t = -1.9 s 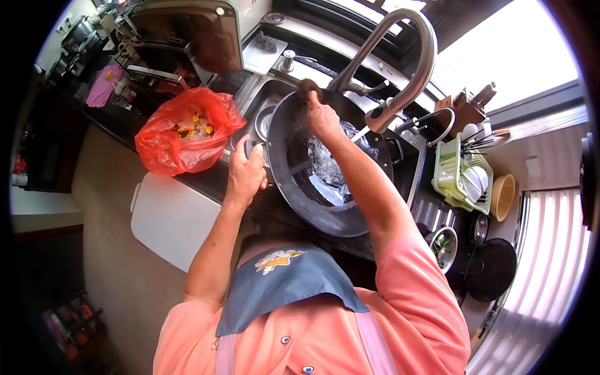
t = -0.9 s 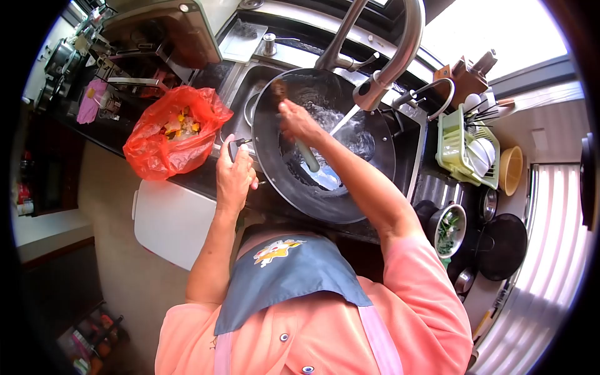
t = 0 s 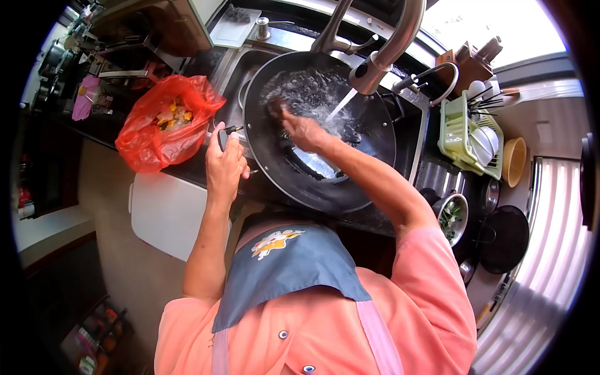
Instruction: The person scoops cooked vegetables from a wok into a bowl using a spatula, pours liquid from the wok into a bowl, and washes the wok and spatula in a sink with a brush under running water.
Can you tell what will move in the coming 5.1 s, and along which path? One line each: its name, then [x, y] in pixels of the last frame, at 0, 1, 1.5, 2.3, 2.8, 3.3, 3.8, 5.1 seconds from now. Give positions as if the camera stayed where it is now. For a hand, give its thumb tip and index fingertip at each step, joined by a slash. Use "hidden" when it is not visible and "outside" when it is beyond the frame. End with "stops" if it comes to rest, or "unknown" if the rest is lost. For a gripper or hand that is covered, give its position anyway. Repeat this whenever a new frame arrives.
black two-handled wok: [319, 133] [317, 129] [314, 129] [314, 132] [319, 134] [315, 130] [313, 128] [302, 136]
brown-bristled dish brush with mint handle: [277, 110] [296, 154] [266, 74] [279, 101] [334, 203] [299, 138] [341, 143] [292, 54]
left hand: [235, 133]/[227, 124] [241, 133]/[223, 117] [236, 133]/[220, 117] [237, 133]/[221, 117] [238, 133]/[224, 117] [235, 131]/[222, 117] [230, 141]/[219, 125] [216, 156]/[212, 141]
right hand: [289, 126]/[286, 116] [314, 161]/[309, 148] [272, 87]/[267, 91] [288, 118]/[286, 110] [356, 205]/[349, 203] [314, 147]/[309, 144] [342, 147]/[341, 143] [293, 67]/[296, 54]

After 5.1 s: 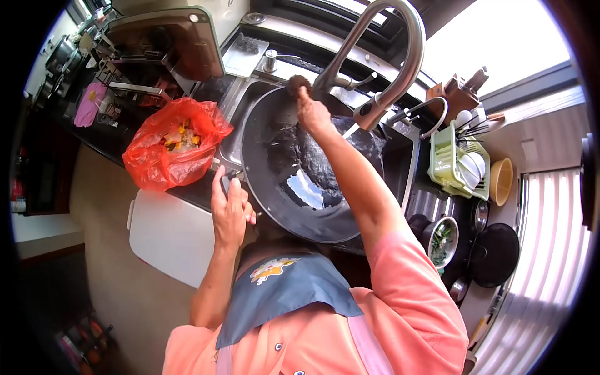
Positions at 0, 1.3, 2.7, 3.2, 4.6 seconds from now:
black two-handled wok: [312, 166] [317, 165] [326, 165] [327, 165] [341, 162]
brown-bristled dish brush with mint handle: [299, 88] [258, 147] [384, 163] [295, 147] [360, 194]
left hand: [234, 180]/[227, 166] [241, 165]/[233, 155] [244, 173]/[236, 164] [241, 172]/[247, 174] [285, 163]/[268, 142]
right hand: [299, 101]/[303, 88] [276, 154]/[270, 140] [394, 170]/[393, 165] [298, 151]/[296, 143] [362, 200]/[365, 203]

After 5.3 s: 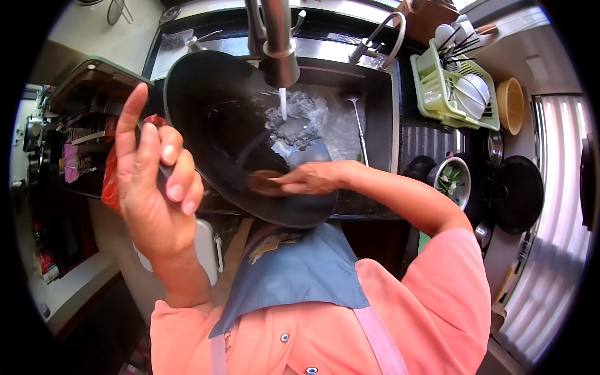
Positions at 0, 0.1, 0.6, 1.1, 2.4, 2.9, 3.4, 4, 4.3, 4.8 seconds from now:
black two-handled wok: [246, 139] [249, 139] [227, 153] [207, 196] [307, 292] outside outside outside outside outside
brown-bristled dish brush with mint handle: [266, 183] [315, 158] [335, 139] stops
left hand: [140, 127]/[145, 90] [135, 112]/[146, 70] [58, 116]/[84, 60] unknown
right hand: [285, 183]/[277, 179] [327, 165]/[323, 159] [337, 148]/[338, 147] [288, 125]/[285, 129] [407, 320]/[399, 315] outside outside stops

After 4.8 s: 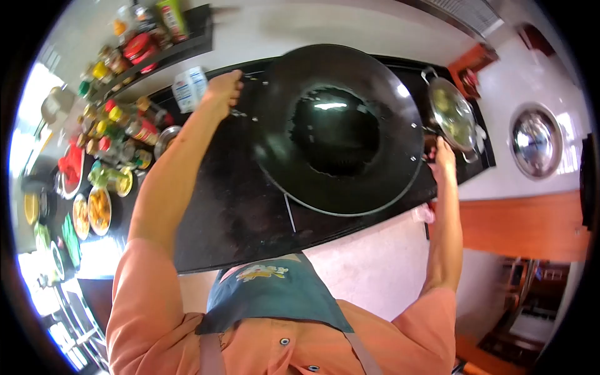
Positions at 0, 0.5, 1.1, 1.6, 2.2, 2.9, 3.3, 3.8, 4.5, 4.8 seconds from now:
black two-handled wok: [337, 129] [324, 130] [324, 130] hidden hidden hidden hidden hidden hidden hidden
brown-bristled dish brush with mint handle: [93, 301] [93, 301] [93, 301] [93, 301] [93, 301] [93, 301] [92, 298] [76, 306] [75, 310] [87, 330]
long metal spatula: [81, 293] [81, 293] [81, 293] [81, 293] [81, 293] [81, 293] [81, 293] [81, 293] [90, 320] [94, 330]
left hand: [240, 71]/[240, 79] [210, 236]/[211, 223] [135, 343]/[136, 339] [126, 366]/[126, 363] [104, 359]/[104, 357] [84, 334]/[84, 329] [88, 331]/[90, 326] [75, 299]/[75, 295] [87, 327]/[88, 327] [91, 333]/[91, 333]
right hand: [440, 136]/[438, 137] [324, 168]/[328, 155] [134, 275]/[132, 268] [96, 307]/[93, 304] [84, 332]/[83, 331] [83, 341]/[81, 337] [90, 314]/[90, 310] [73, 308]/[71, 302] [67, 316]/[72, 314] [81, 332]/[81, 329]

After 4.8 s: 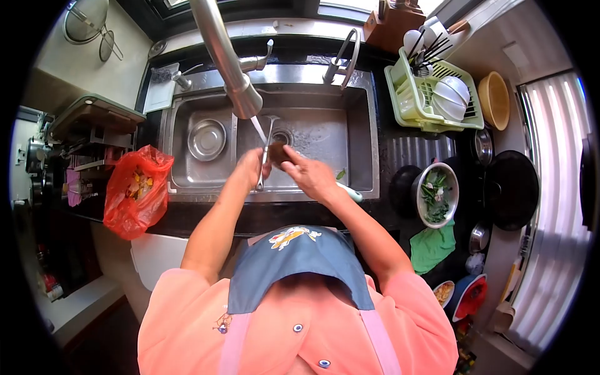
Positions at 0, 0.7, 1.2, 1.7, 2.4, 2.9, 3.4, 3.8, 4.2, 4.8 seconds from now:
brown-bristled dish brush with mint handle: [279, 156] [261, 143] [266, 142] [268, 152] [279, 133] [276, 135] [245, 179] [267, 150] [280, 138] [276, 137]
long metal spatula: [267, 150] [252, 171] [257, 176] [256, 178] [261, 184] [259, 184] [247, 161] [259, 176] [255, 181] [248, 171]
left hand: [264, 148]/[267, 154] [241, 198]/[246, 194] [239, 203]/[240, 197] [252, 198]/[255, 192] [237, 214]/[237, 203] [237, 216]/[236, 205] [244, 183]/[250, 187] [245, 193]/[256, 193] [242, 200]/[255, 200] [241, 200]/[243, 195]
right hand: [287, 165]/[289, 147] [261, 150]/[265, 139] [265, 152]/[268, 139] [267, 168]/[267, 147] [275, 144]/[280, 131] [274, 146]/[279, 133] [246, 190]/[247, 174] [267, 161]/[271, 146] [281, 151]/[274, 137] [271, 150]/[273, 134]

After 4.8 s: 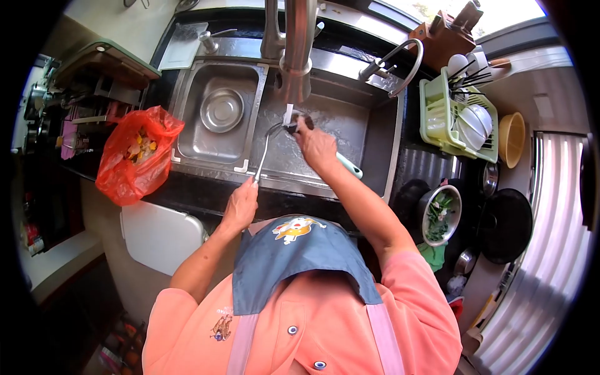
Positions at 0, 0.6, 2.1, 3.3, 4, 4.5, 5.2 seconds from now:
brown-bristled dish brush with mint handle: [300, 124] [294, 126] [284, 131] [346, 157] [333, 136] [327, 142] [167, 96]
long metal spatula: [264, 154] [271, 159] [262, 166] [287, 151] [248, 166] [227, 172] [211, 171]
left hand: [255, 185]/[256, 179] [253, 181]/[271, 179] [234, 196]/[230, 183] [274, 171]/[280, 174] [232, 219]/[226, 200] [219, 227]/[208, 212] [213, 219]/[201, 202]
right hand: [295, 137]/[300, 120] [292, 135]/[297, 125] [287, 141]/[295, 133] [346, 165]/[348, 155] [337, 142]/[334, 133] [324, 141]/[329, 135] [171, 114]/[181, 98]

